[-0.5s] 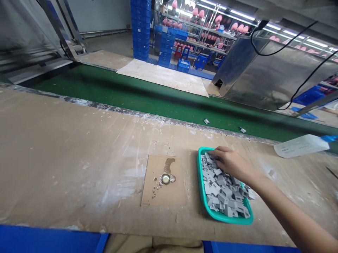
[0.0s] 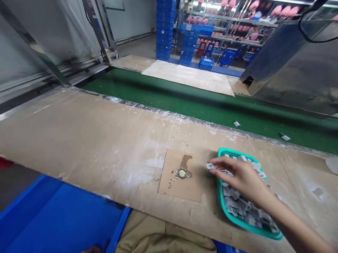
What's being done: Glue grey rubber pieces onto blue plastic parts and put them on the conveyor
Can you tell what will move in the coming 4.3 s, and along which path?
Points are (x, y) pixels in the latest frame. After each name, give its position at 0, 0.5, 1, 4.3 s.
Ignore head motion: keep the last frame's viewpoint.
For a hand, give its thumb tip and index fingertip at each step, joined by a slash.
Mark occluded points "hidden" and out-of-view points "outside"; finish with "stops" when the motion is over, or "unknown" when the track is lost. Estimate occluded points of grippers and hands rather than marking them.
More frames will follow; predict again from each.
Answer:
grey rubber piece: (210, 167) (182, 174) (188, 172) (277, 140)
blue plastic part: hidden (81, 248) (150, 198) (275, 138)
right hand: (213, 169)/(208, 165) (188, 176)/(181, 172) (192, 175)/(189, 170) (188, 177)/(184, 174)

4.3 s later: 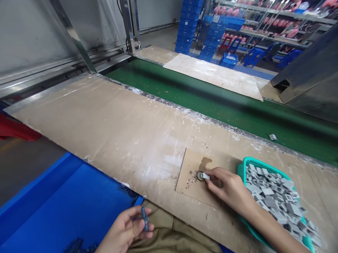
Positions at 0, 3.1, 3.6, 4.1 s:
grey rubber piece: (205, 176) (267, 133) stops
blue plastic part: (145, 219) (264, 133) stops
grey rubber piece: hidden (260, 171) (204, 174) (207, 175)
blue plastic part: hidden hidden (120, 220) (154, 228)
right hand: (209, 179)/(203, 175) (258, 173)/(252, 171) (208, 178)/(201, 171) (211, 181)/(207, 175)

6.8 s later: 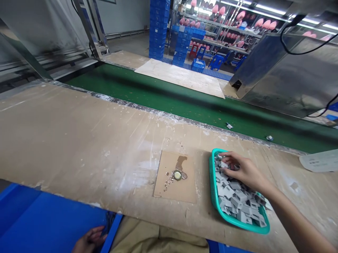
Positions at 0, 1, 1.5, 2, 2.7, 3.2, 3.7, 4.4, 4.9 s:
grey rubber piece: (224, 164) (177, 173) (172, 178) (177, 187) (188, 153) (232, 135) stops
blue plastic part: hidden (91, 244) (112, 218) (154, 197) (184, 154) (229, 133) stops
grey rubber piece: hidden hidden hidden hidden hidden hidden hidden (228, 158) (188, 176)
blue plastic part: hidden hidden hidden hidden hidden hidden hidden (93, 226) (108, 241)
left hand: (103, 234)/(103, 230) (101, 238)/(104, 225) (131, 220)/(128, 206) (171, 202)/(166, 192) (166, 192)/(160, 175) unknown
right hand: (222, 167)/(220, 160) (185, 172)/(179, 167) (182, 179)/(177, 175) (185, 190)/(186, 185) (194, 156)/(194, 154) (223, 128)/(221, 127) (219, 157)/(220, 159) (226, 158)/(222, 157) (190, 178)/(188, 174)

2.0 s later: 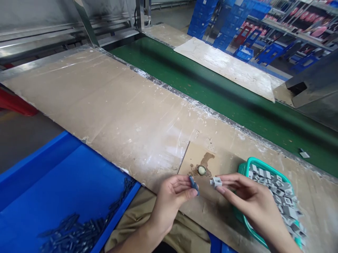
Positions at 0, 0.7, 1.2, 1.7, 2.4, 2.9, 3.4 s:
grey rubber piece: (217, 182) (229, 151) (302, 146) stops
blue plastic part: (194, 184) (223, 150) (298, 142) stops
grey rubber piece: hidden hidden hidden hidden (273, 170) (222, 174) (207, 170)
blue plastic part: hidden hidden hidden hidden (118, 185) (133, 202) (162, 195)
left hand: (200, 192)/(192, 181) (198, 182)/(192, 163) unknown
right hand: (218, 186)/(216, 182) (230, 155)/(228, 153) (271, 135)/(266, 133) (254, 165)/(252, 167) (272, 169)/(263, 166) (225, 177)/(219, 171) (210, 173)/(208, 166)

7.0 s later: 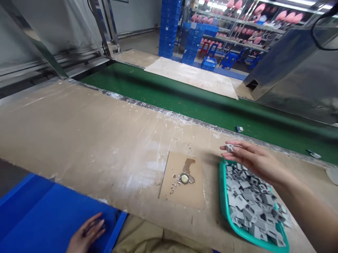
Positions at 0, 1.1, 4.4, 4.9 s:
grey rubber piece: (230, 148) (201, 194) (278, 130) (278, 130)
blue plastic part: (91, 226) (179, 197) hidden hidden
grey rubber piece: hidden hidden (249, 177) (225, 166)
left hand: (102, 222)/(99, 215) (178, 203)/(176, 193) unknown
right hand: (231, 148)/(225, 145) (193, 201)/(193, 196) (255, 177)/(238, 170) (229, 175)/(219, 162)

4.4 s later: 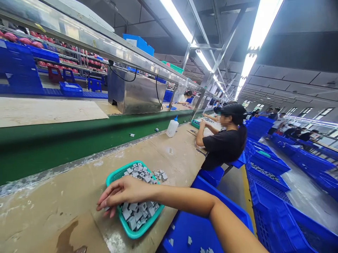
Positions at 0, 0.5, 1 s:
grey rubber piece: (106, 207) (82, 221) outside
right hand: (102, 208)/(101, 206) (82, 233)/(80, 219) outside

